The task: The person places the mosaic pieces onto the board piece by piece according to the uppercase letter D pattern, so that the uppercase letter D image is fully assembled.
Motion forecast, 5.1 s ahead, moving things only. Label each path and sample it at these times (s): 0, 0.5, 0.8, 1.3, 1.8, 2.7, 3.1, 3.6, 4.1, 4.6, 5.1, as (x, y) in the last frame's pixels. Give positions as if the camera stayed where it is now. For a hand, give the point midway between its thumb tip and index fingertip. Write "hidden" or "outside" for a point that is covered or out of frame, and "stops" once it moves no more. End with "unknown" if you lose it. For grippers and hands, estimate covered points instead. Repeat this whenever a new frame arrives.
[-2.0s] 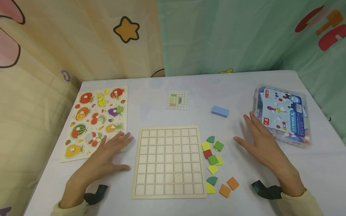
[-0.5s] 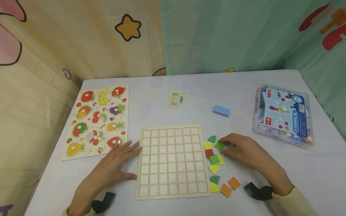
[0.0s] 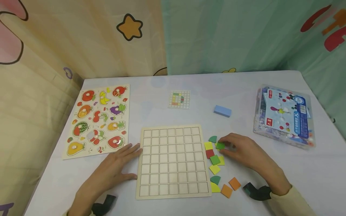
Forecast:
green square tile: (220, 146) (221, 145) (222, 145) (222, 145) (217, 141) (174, 148) (160, 148) (155, 143) stops
right hand: (219, 149) (220, 149) (220, 148) (220, 148) (216, 145) (172, 151) (158, 150) (154, 145) (153, 144) (154, 144) (170, 146)

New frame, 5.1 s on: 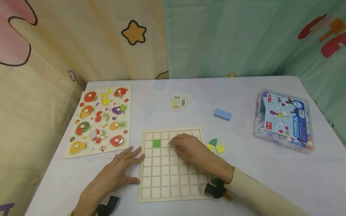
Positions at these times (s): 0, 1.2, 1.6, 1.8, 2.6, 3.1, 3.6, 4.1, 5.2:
green square tile: hidden (215, 163) (215, 163) (215, 163) (211, 154) (186, 149) (171, 145) (165, 143) (165, 142)
right hand: (171, 148) (216, 165) (217, 165) (216, 166) (213, 157) (187, 152) (171, 146) (165, 144) (179, 146)

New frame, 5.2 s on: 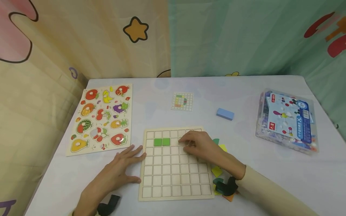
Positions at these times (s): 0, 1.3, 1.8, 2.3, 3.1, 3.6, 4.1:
yellow square tile: (223, 147) (222, 148) (222, 149) (222, 148) (219, 144) (193, 144) (183, 141)
right hand: (180, 146) (220, 150) (223, 151) (223, 151) (220, 148) (194, 146) (182, 142)

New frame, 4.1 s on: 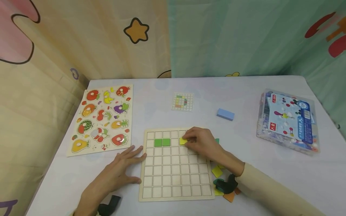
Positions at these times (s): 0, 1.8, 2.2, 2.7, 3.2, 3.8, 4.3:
yellow square tile: (183, 142) (174, 142) stops
right hand: (182, 142) (200, 153) (212, 157) (217, 155) (219, 145) (220, 145) (216, 143)

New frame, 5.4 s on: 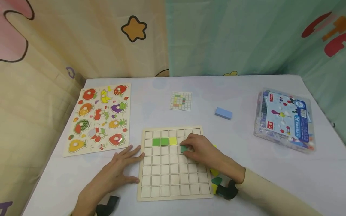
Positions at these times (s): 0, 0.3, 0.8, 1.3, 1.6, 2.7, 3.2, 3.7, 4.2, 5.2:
red square tile: (211, 156) (211, 156) (211, 156) (211, 156) (211, 156) (211, 156) (211, 157) (212, 156) (203, 154) (183, 160)
right hand: (181, 150) (179, 150) (179, 151) (182, 151) (191, 149) (209, 154) (210, 155) (211, 159) (202, 158) (182, 161)

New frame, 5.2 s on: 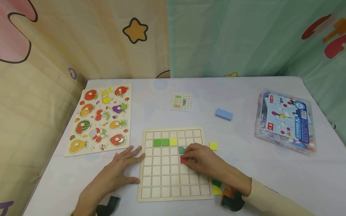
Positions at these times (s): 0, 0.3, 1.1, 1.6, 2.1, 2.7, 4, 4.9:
right hand: (182, 162) (181, 162) (186, 162) (201, 169) (211, 177) (215, 185) (219, 183) (215, 184)

